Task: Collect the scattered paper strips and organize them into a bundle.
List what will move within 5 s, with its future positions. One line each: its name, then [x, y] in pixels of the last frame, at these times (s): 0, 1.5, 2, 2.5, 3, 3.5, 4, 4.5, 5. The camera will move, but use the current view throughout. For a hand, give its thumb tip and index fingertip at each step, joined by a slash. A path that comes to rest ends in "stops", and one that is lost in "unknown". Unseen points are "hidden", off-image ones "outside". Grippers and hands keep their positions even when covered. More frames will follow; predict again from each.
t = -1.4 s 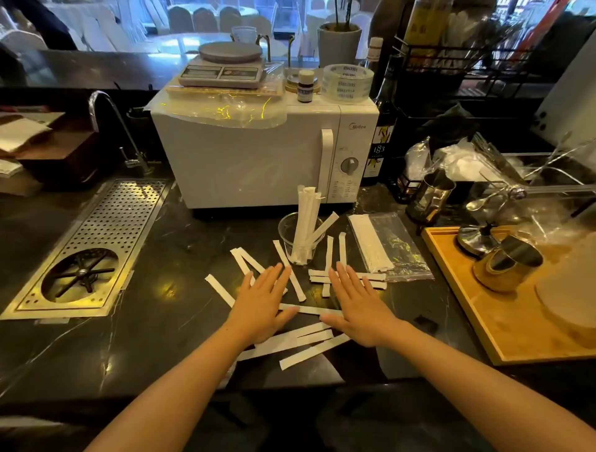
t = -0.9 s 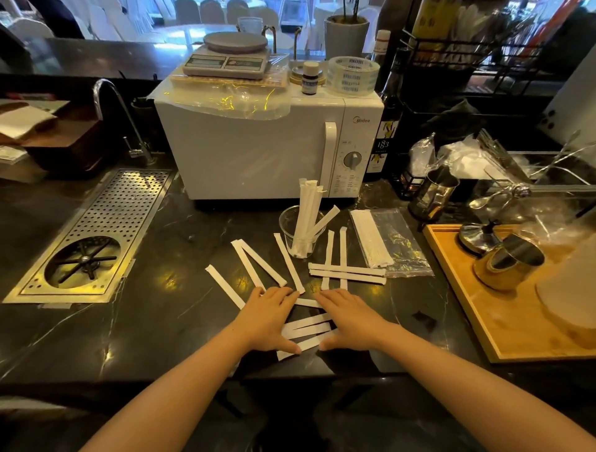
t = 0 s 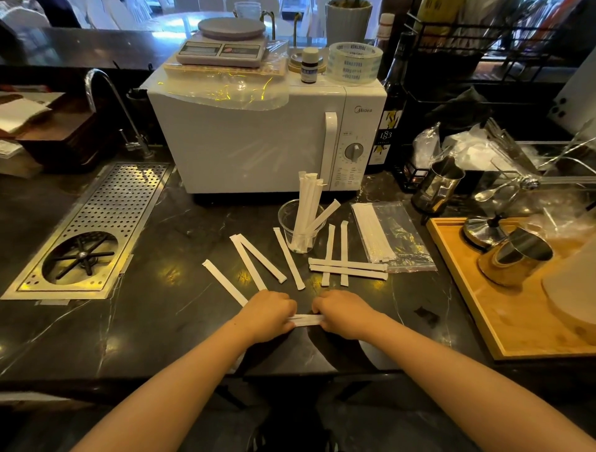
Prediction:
bundle of white paper strips: [305, 320] [318, 273] [309, 281] [301, 270] [288, 267] [288, 265] [278, 264] [279, 264] [290, 264]
pair of white paper strips: [348, 268] [348, 268] [348, 268] [348, 268] [339, 260] [352, 239] [337, 243] [334, 245] [346, 260]
pair of white paper strips: [336, 254] [336, 254] [336, 254] [336, 254] [336, 254] [336, 254] [329, 250] [334, 252] [347, 265]
left hand: [297, 319]/[291, 312] [326, 277]/[332, 282] [321, 280]/[329, 268] [314, 254]/[317, 274] [301, 252]/[301, 272] [302, 250]/[301, 269] [294, 251]/[292, 270] [294, 250]/[292, 269] [306, 251]/[305, 269]
right hand: [321, 315]/[318, 309] [311, 236]/[306, 249] [303, 257]/[289, 259] [341, 243]/[342, 221] [349, 274]/[346, 264] [349, 250]/[350, 249] [329, 242]/[344, 237] [325, 249]/[338, 251] [342, 264]/[349, 268]

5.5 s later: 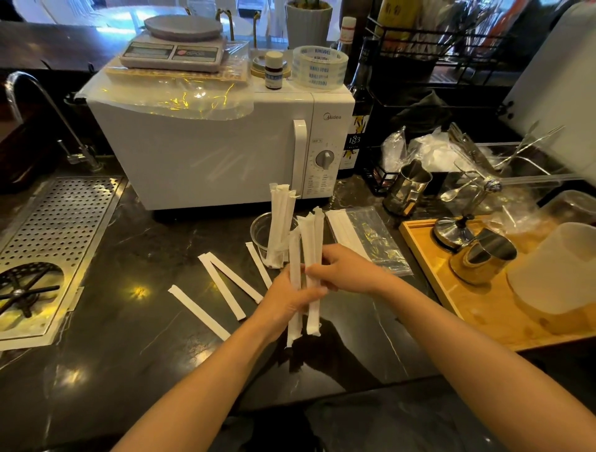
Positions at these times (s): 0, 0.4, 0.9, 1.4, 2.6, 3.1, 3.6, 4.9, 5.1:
bundle of white paper strips: [295, 284] [282, 290] [232, 297] [162, 323] [141, 324] [153, 318] [157, 313] [266, 251] [277, 247]
small bunch of white paper strips: [228, 283] [228, 283] [228, 283] [220, 290] [221, 294] [229, 291] [231, 293] hidden hidden
left hand: [328, 288]/[322, 266] [308, 302]/[304, 260] [250, 280]/[262, 287] [189, 297]/[190, 313] [178, 299]/[175, 310] [189, 296]/[184, 309] [193, 293]/[188, 305] [296, 259]/[296, 255] [300, 258]/[300, 241]
right hand: [302, 268]/[301, 274] [273, 290]/[271, 280] [235, 285]/[243, 276] [195, 318]/[226, 258] [209, 297]/[216, 265] [222, 292]/[228, 277] [223, 296]/[229, 286] [256, 252]/[268, 214] [256, 253]/[260, 237]

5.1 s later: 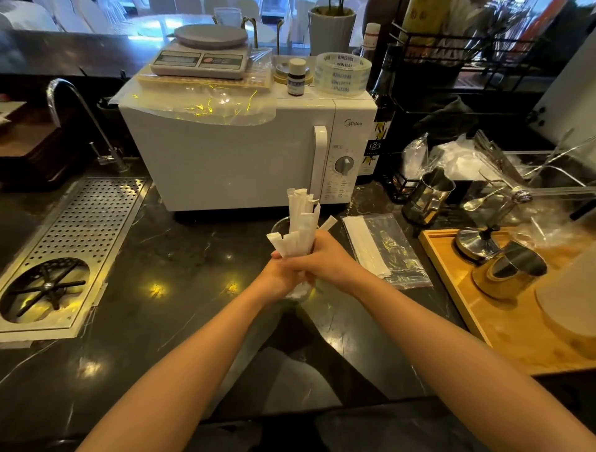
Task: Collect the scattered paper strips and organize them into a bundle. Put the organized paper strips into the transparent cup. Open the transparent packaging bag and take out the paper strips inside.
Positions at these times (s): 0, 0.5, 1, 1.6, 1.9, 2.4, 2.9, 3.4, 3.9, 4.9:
bundle of white paper strips: [295, 253] [303, 268] [301, 267] [300, 191] [297, 217] [296, 234] [292, 232] [292, 219] stops
left hand: [317, 264]/[317, 247] [316, 278]/[314, 256] [309, 276]/[313, 258] [308, 182]/[310, 168] [302, 204]/[301, 185] [290, 206]/[294, 188] [276, 217]/[275, 188] [273, 182]/[265, 161] [362, 184]/[359, 152] [380, 267]/[359, 247]
right hand: [274, 258]/[278, 242] [282, 272]/[284, 248] [286, 254]/[281, 245] [286, 155]/[275, 156] [281, 185]/[276, 177] [292, 202]/[288, 186] [299, 218]/[293, 189] [299, 212]/[307, 174] [362, 203]/[383, 166] [404, 265]/[416, 248]

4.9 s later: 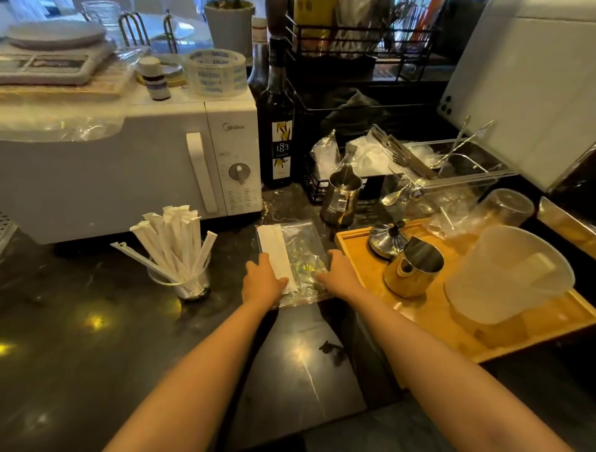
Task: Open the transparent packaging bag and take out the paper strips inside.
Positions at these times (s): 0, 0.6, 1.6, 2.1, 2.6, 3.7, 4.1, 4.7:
transparent zip bag: [295, 262] [284, 259] [178, 309] [148, 337] [137, 347] [159, 325] [160, 333] [158, 325]
stack of white paper strips: [277, 256] [267, 258] [168, 320] [145, 347] [135, 361] [154, 354] [157, 355] [153, 350]
left hand: [288, 279]/[267, 259] [263, 271]/[266, 261] [188, 272]/[194, 291] [158, 282]/[147, 308] [174, 278]/[162, 298] [178, 266]/[172, 294] [190, 268]/[202, 292] [181, 259]/[182, 285]
right hand: [313, 274]/[329, 252] [306, 254]/[308, 239] [196, 255]/[200, 259] [157, 269]/[170, 236] [139, 302]/[153, 292] [179, 288]/[175, 301] [167, 296]/[164, 301] [169, 273]/[163, 296]

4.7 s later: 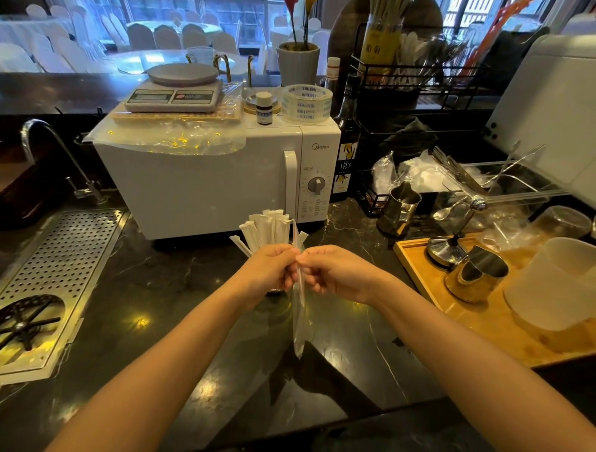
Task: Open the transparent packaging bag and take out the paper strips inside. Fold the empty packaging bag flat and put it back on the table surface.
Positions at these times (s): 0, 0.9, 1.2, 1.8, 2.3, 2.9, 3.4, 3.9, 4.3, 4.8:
transparent zip bag: [300, 294] [305, 305] [286, 310] [272, 296] [292, 312] [272, 237] [267, 184] [267, 211] [267, 207] [270, 193]
stack of white paper strips: [299, 312] [306, 319] [283, 318] [267, 308] [286, 303] [267, 223] [261, 168] [261, 202] [271, 238] [276, 235]
left hand: [301, 248]/[307, 267] [285, 270]/[284, 285] [262, 264]/[255, 277] [272, 233]/[277, 235] [343, 254]/[349, 260] [253, 211]/[272, 224] [266, 174]/[268, 161] [262, 205]/[266, 195] [262, 200]/[267, 180] [260, 184]/[268, 180]
right hand: [293, 258]/[294, 274] [304, 271]/[313, 284] [326, 274]/[337, 275] [315, 283]/[281, 264] [275, 268]/[256, 282] [266, 225]/[253, 211] [267, 177]/[258, 154] [268, 213]/[258, 190] [271, 204]/[264, 182] [279, 190]/[267, 178]

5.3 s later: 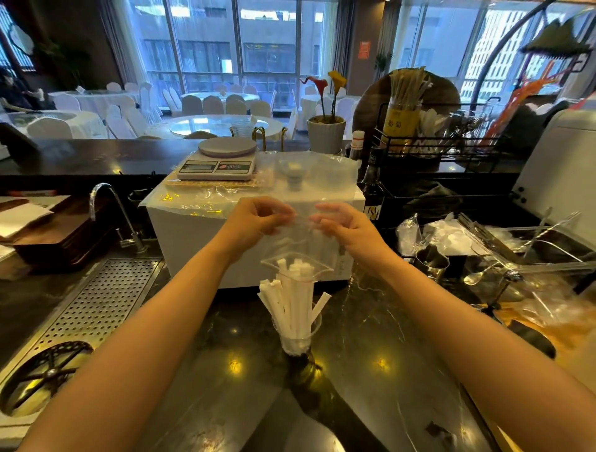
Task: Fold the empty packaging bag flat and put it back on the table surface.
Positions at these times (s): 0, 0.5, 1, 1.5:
transparent zip bag: [304, 216] [349, 212] [389, 270] [381, 325]
left hand: [290, 216]/[297, 213] [336, 213]/[338, 206] [356, 266]/[350, 240] [359, 324]/[357, 326]
right hand: [319, 221]/[312, 207] [379, 208]/[378, 193] [415, 273]/[415, 268] [411, 325]/[401, 327]

